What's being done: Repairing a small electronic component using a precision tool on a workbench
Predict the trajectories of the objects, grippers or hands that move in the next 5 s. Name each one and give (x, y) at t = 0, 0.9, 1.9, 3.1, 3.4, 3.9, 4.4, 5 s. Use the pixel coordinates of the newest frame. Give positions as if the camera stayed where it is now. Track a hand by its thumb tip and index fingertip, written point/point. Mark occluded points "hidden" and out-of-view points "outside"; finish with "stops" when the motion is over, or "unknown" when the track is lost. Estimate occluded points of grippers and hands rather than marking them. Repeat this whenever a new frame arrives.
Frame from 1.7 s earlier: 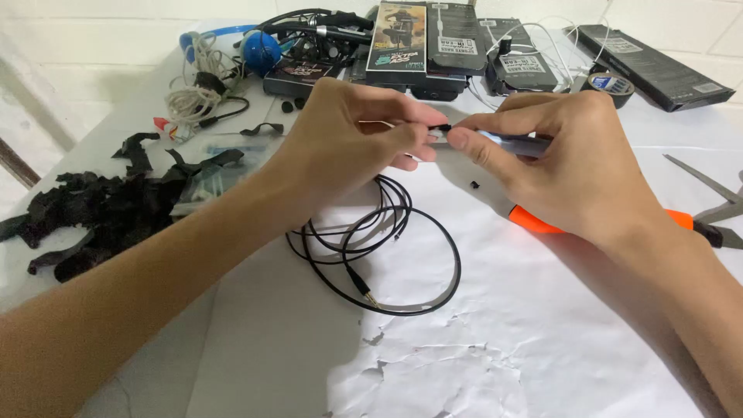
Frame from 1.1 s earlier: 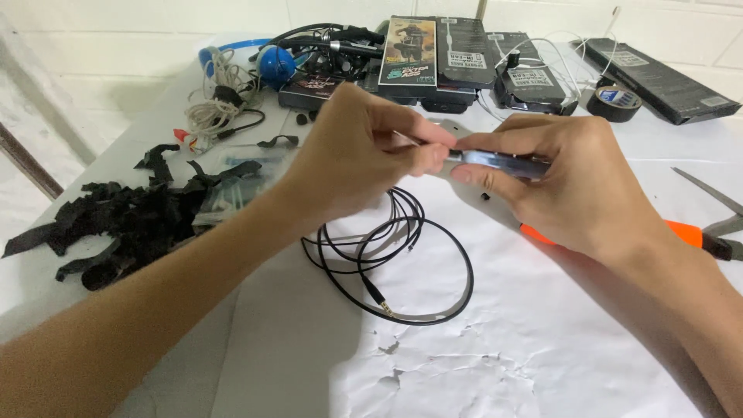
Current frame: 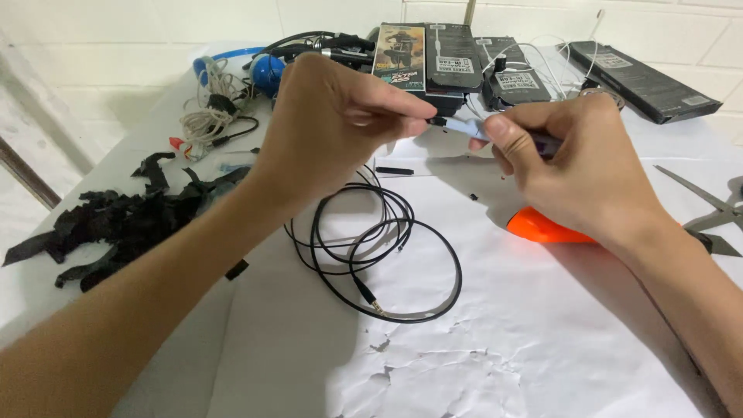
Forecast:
blue-grey precision knife: (502, 132) (498, 140) (501, 149) (502, 139) stops
small black plastic casing piece: (437, 121) (447, 128) (450, 137) (446, 123) (449, 124) (455, 134) (456, 130) (444, 131)
left hand: (423, 119)/(434, 108) (432, 118)/(438, 119) (439, 126)/(448, 122) (421, 116)/(438, 109) (420, 118)/(441, 109) (423, 130)/(454, 119) (414, 127)/(445, 114) (418, 135)/(438, 140)
right hand: (490, 120)/(482, 159) (486, 122)/(490, 178) (484, 127)/(510, 185) (487, 122)/(509, 185) (488, 121)/(514, 186) (483, 124)/(514, 192) (485, 123)/(468, 171) (473, 157)/(460, 132)

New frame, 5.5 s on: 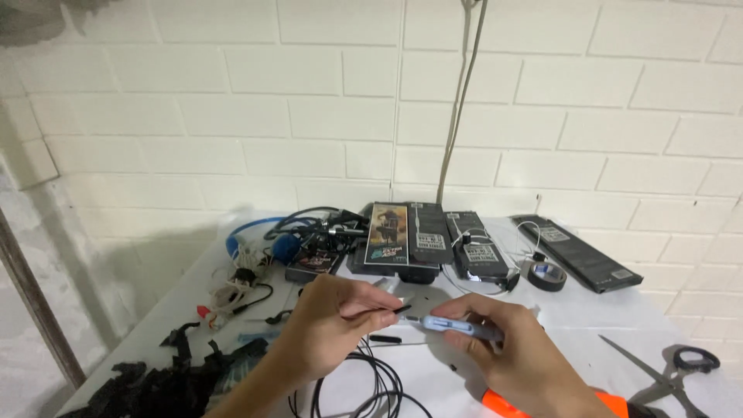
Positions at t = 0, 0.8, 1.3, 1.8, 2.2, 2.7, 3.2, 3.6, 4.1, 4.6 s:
blue-grey precision knife: (459, 327) (456, 334) (460, 317) (473, 310) (569, 288) (524, 292) (459, 335) stops
small black plastic casing piece: (401, 309) (417, 323) (404, 309) (428, 328) (533, 306) (538, 313) (543, 322) stops
small black plastic casing piece: (384, 338) (384, 338) (384, 338) (384, 338) (392, 339) (402, 316) (418, 336) (421, 328) (416, 326) (414, 334)
left hand: (399, 321)/(403, 308) (419, 330)/(410, 321) (392, 310)/(398, 307) (422, 337)/(418, 313) (389, 337)/(394, 328) (393, 322)/(399, 317) (418, 340)/(422, 328) (415, 335)/(415, 330) (404, 326)/(412, 323) (408, 332)/(416, 325)
right hand: (448, 334)/(435, 322) (437, 335)/(420, 326) (454, 319)/(435, 312) (444, 320)/(451, 333) (552, 296)/(580, 328) (502, 292)/(496, 295) (438, 345)/(432, 344) (445, 343)/(433, 334) (451, 329)/(442, 338) (448, 331)/(444, 345)

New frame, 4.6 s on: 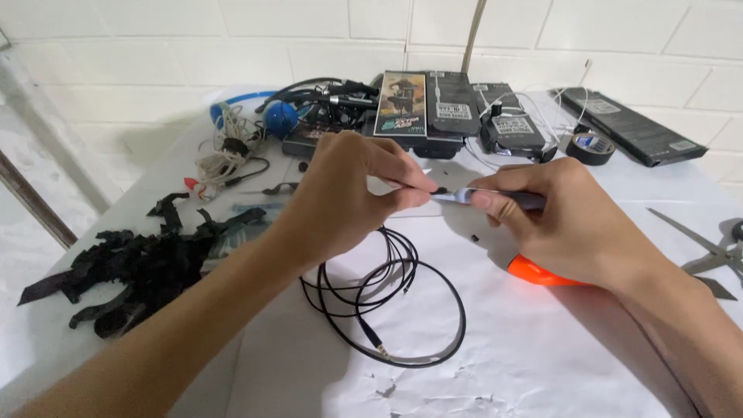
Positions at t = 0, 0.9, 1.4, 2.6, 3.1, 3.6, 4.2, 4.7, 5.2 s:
blue-grey precision knife: (493, 199) (495, 191) (491, 198) (490, 203) (482, 206) (482, 203) (478, 189) (473, 181) (469, 187)
left hand: (429, 193)/(440, 183) (418, 181)/(431, 176) (435, 192)/(445, 181) (400, 177)/(409, 193) (421, 202)/(438, 191) (434, 202)/(443, 191) (426, 171)/(453, 170) (412, 163)/(452, 157) (388, 179)/(451, 163)
right hand: (475, 196)/(468, 214) (478, 187)/(473, 209) (476, 194)/(487, 230) (475, 205)/(463, 210) (473, 201)/(458, 217) (470, 200)/(458, 213) (467, 184)/(477, 225) (473, 173)/(483, 223) (467, 178)/(478, 227)

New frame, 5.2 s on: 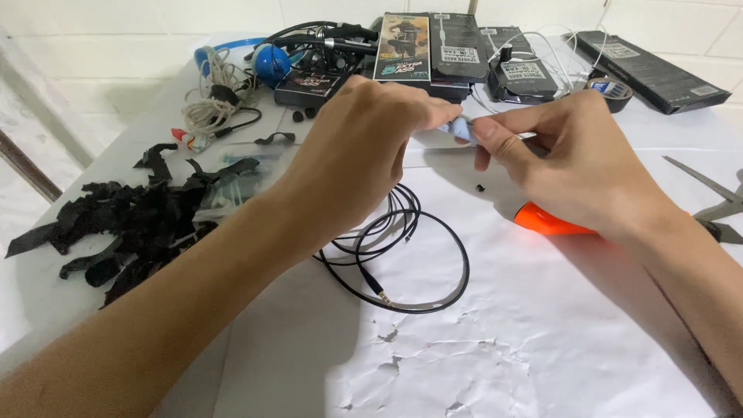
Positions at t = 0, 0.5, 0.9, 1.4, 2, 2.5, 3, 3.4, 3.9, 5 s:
blue-grey precision knife: (478, 134) (483, 126) (474, 130) (484, 124) (487, 117) (488, 109) (482, 122) (477, 127) (484, 117) (474, 156)
left hand: (393, 126)/(460, 106) (399, 119)/(456, 95) (402, 117)/(451, 109) (389, 124)/(400, 151) (388, 121)/(448, 95) (399, 122)/(447, 89) (384, 110)/(415, 135) (393, 122)/(458, 103) (419, 98)/(451, 105) (415, 178)/(410, 174)
right hand: (476, 124)/(487, 177) (486, 119)/(491, 170) (473, 123)/(481, 176) (485, 118)/(488, 169) (492, 108)/(492, 159) (498, 105)/(495, 153) (485, 114)/(493, 166) (477, 121)/(483, 172) (482, 119)/(487, 165) (466, 169)/(462, 170)

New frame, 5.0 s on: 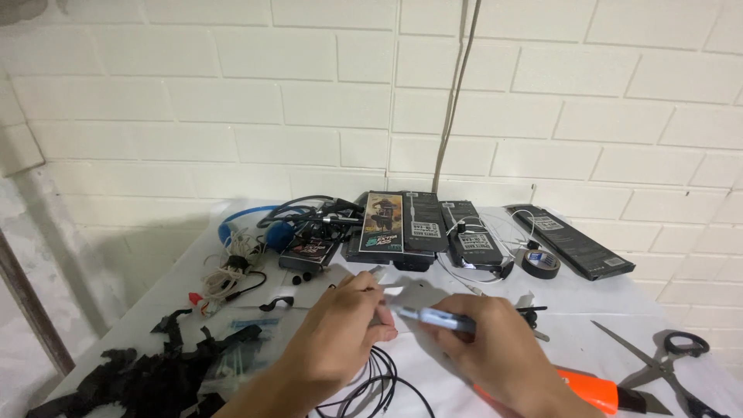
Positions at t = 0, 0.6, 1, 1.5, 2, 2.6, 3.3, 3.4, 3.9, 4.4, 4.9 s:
blue-grey precision knife: (439, 318) (515, 273) (538, 269) (448, 343) (476, 299) (474, 311) (487, 311) (494, 298) (469, 299) (446, 314) (452, 321)
small black plastic casing piece: hidden (480, 294) (521, 305) stops
black earphone cable with audio jack: (377, 387) (377, 387) (364, 391) (362, 357) (381, 341) (386, 336) (404, 340) (401, 342) (396, 341) (393, 365) (389, 384)
left hand: (392, 336)/(387, 333) (404, 305)/(407, 296) (410, 383)/(359, 376) (389, 346)/(391, 343) (340, 268)/(345, 271) (319, 243)/(320, 268) (392, 344)/(396, 362) (351, 289)/(329, 324) (341, 283)/(335, 275) (394, 307)/(401, 287) (390, 307)/(391, 281)
right hand: (433, 330)/(430, 329) (496, 287)/(485, 294) (506, 271)/(515, 282) (414, 351)/(420, 352) (448, 304)/(437, 312) (446, 315)/(472, 330) (428, 320)/(457, 346) (445, 297)/(460, 303) (448, 301)/(447, 293) (433, 316)/(419, 290) (427, 317)/(418, 303)

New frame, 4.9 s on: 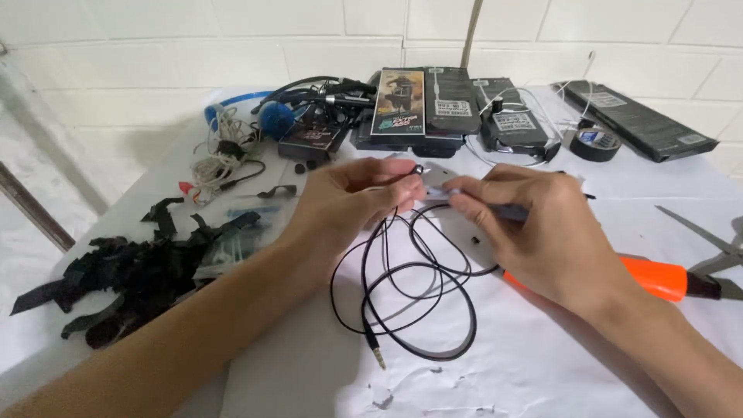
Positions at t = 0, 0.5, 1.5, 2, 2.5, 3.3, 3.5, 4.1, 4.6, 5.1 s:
blue-grey precision knife: (488, 206) (486, 203) (482, 196) (485, 197) (487, 189) (486, 195) (489, 197) (467, 172) (478, 180) (479, 185)
left hand: (411, 190)/(413, 165) (423, 184)/(427, 175) (416, 194)/(425, 192) (424, 179)/(428, 177) (428, 185)/(427, 172) (426, 182)/(429, 177) (430, 187)/(435, 178) (409, 167)/(415, 162) (420, 170)/(425, 168) (421, 174)/(426, 174)
right hand: (457, 201)/(446, 187) (463, 200)/(449, 185) (464, 204)/(456, 177) (471, 196)/(454, 177) (470, 188)/(470, 184) (462, 199)/(473, 185) (481, 184)/(478, 195) (453, 176)/(450, 170) (452, 187)/(456, 163) (452, 189)/(445, 169)

